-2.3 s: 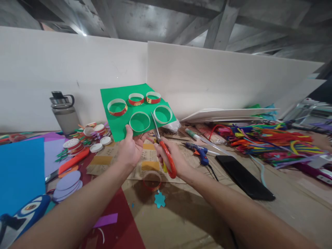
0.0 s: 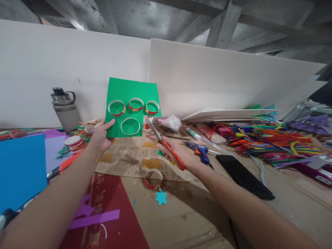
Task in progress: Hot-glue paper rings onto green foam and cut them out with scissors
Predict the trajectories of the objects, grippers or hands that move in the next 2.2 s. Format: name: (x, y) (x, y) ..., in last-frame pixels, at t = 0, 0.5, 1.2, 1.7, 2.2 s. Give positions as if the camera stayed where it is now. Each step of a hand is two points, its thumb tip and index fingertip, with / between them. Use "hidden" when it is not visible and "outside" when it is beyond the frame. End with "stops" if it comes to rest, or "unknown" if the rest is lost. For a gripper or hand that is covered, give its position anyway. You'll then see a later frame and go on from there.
red and yellow scissors: (163, 142) (164, 146) (164, 147) (162, 150) (163, 146)
large green foam sheet with rings: (133, 105) (144, 109) (143, 123) (147, 120) (144, 115)
green foam piece with white ring: (130, 127) (132, 134) (137, 127) (140, 124) (135, 123)
left hand: (116, 120)/(114, 113) (121, 124)/(122, 118) (109, 113)/(122, 118) (133, 116)/(135, 117) (132, 122)/(130, 114)

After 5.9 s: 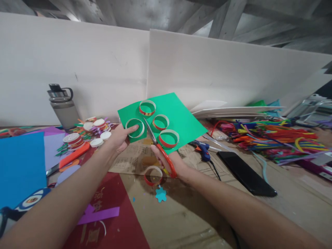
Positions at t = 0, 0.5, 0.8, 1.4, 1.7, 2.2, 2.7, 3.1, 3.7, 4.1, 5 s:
red and yellow scissors: hidden hidden hidden (159, 151) (159, 151) (160, 157) (167, 160) (163, 154) (161, 152) stops
large green foam sheet with rings: (162, 121) (160, 122) (160, 121) (157, 123) (148, 128) (145, 129) (143, 133) (149, 128) (150, 127) (154, 128) (161, 125)
green foam piece with white ring: (135, 129) (133, 130) (132, 135) (135, 133) (129, 132) (125, 134) (124, 137) (130, 139) (130, 138) (133, 141) (138, 140)
left hand: (141, 126)/(138, 117) (121, 114)/(128, 116) (129, 121)/(129, 119) (131, 121)/(132, 119) (127, 120)/(125, 120) (126, 120)/(122, 116) (127, 124)/(124, 120) (132, 125)/(131, 120) (133, 124)/(131, 121) (135, 124)/(134, 121) (140, 125)/(140, 124)

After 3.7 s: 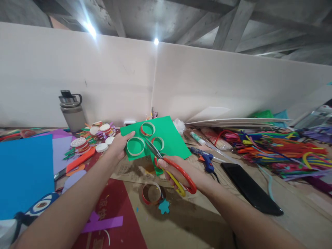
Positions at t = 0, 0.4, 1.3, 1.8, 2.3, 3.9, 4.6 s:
large green foam sheet with rings: (157, 138) (161, 140) (168, 137) (167, 139) (164, 140) (160, 145) (160, 146)
green foam piece with white ring: (135, 146) (138, 149) (144, 149) (143, 150) (145, 151) (144, 157) (146, 160)
left hand: (139, 132)/(137, 129) (141, 133)/(140, 129) (146, 134)/(145, 132) (146, 134)/(145, 134) (147, 136)/(146, 131) (142, 138)/(144, 138) (140, 142)/(141, 141)
right hand: (157, 161)/(165, 171) (157, 160)/(165, 170) (155, 158)/(163, 165) (156, 158)/(163, 166) (153, 160)/(162, 165) (152, 154)/(158, 165) (152, 150)/(158, 162)

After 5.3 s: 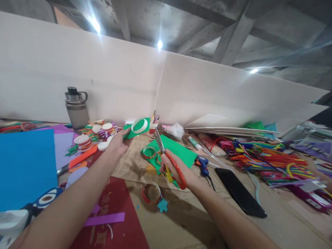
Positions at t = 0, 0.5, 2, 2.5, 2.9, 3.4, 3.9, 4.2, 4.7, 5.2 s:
red and yellow scissors: (168, 159) (164, 164) (166, 164) (166, 165) (166, 165) (166, 165) (167, 166) stops
green foam piece with white ring: (139, 127) hidden (159, 136) (159, 136) (159, 137) (159, 136) (158, 135) (162, 135) (162, 133) (161, 136)
small green foam scrap: (127, 131) hidden (142, 134) (142, 135) (141, 136) (141, 136) (142, 139) (146, 143) (150, 144) (152, 146)
right hand: (160, 155)/(162, 162) (154, 164)/(159, 165) (156, 160)/(159, 166) (156, 159)/(160, 165) (155, 160)/(161, 166) (155, 159)/(161, 166) (157, 159)/(161, 165) (158, 157)/(163, 166) stops

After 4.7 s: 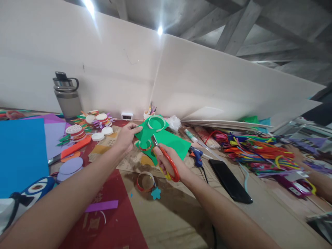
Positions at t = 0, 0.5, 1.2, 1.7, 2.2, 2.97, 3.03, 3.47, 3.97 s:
red and yellow scissors: (163, 156) (162, 156) (172, 146) (171, 148) (179, 143) (182, 140) (182, 140) (182, 140) (171, 154)
large green foam sheet with rings: (170, 145) (170, 145) (170, 145) (170, 145) (170, 145) (165, 145) (164, 142) (144, 126) hidden
green foam piece with white ring: (157, 124) (155, 127) (151, 143) (150, 144) (142, 161) (139, 167) stops
small green foam scrap: (143, 134) (145, 136) (128, 160) stops
left hand: (146, 127)/(138, 129) (145, 129)/(138, 131) (133, 150)/(131, 147) (147, 141)/(142, 144) (144, 154)/(138, 150) (144, 138)/(142, 139) (141, 134)/(140, 135) (121, 118)/(117, 118) unknown
right hand: (153, 147)/(158, 156) (151, 146)/(157, 155) (166, 136)/(166, 147) (164, 139)/(167, 148) (173, 132)/(173, 141) (176, 131)/(175, 139) (177, 130)/(176, 138) (175, 131)/(176, 140) (161, 151)/(166, 155)

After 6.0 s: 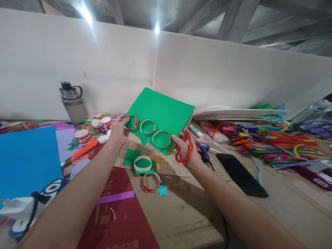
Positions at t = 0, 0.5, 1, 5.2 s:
red and yellow scissors: (184, 143) (196, 136) hidden (168, 150)
large green foam sheet with rings: (159, 118) (167, 111) (150, 99) (147, 105)
left hand: (131, 117)/(128, 114) (149, 117)/(150, 121) (141, 112)/(140, 111) (135, 121)/(135, 113)
right hand: (172, 134)/(176, 131) (184, 129)/(187, 128) unknown

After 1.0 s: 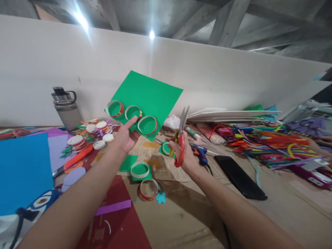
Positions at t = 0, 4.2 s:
left hand: (137, 117)/(136, 115) (131, 126)/(131, 118)

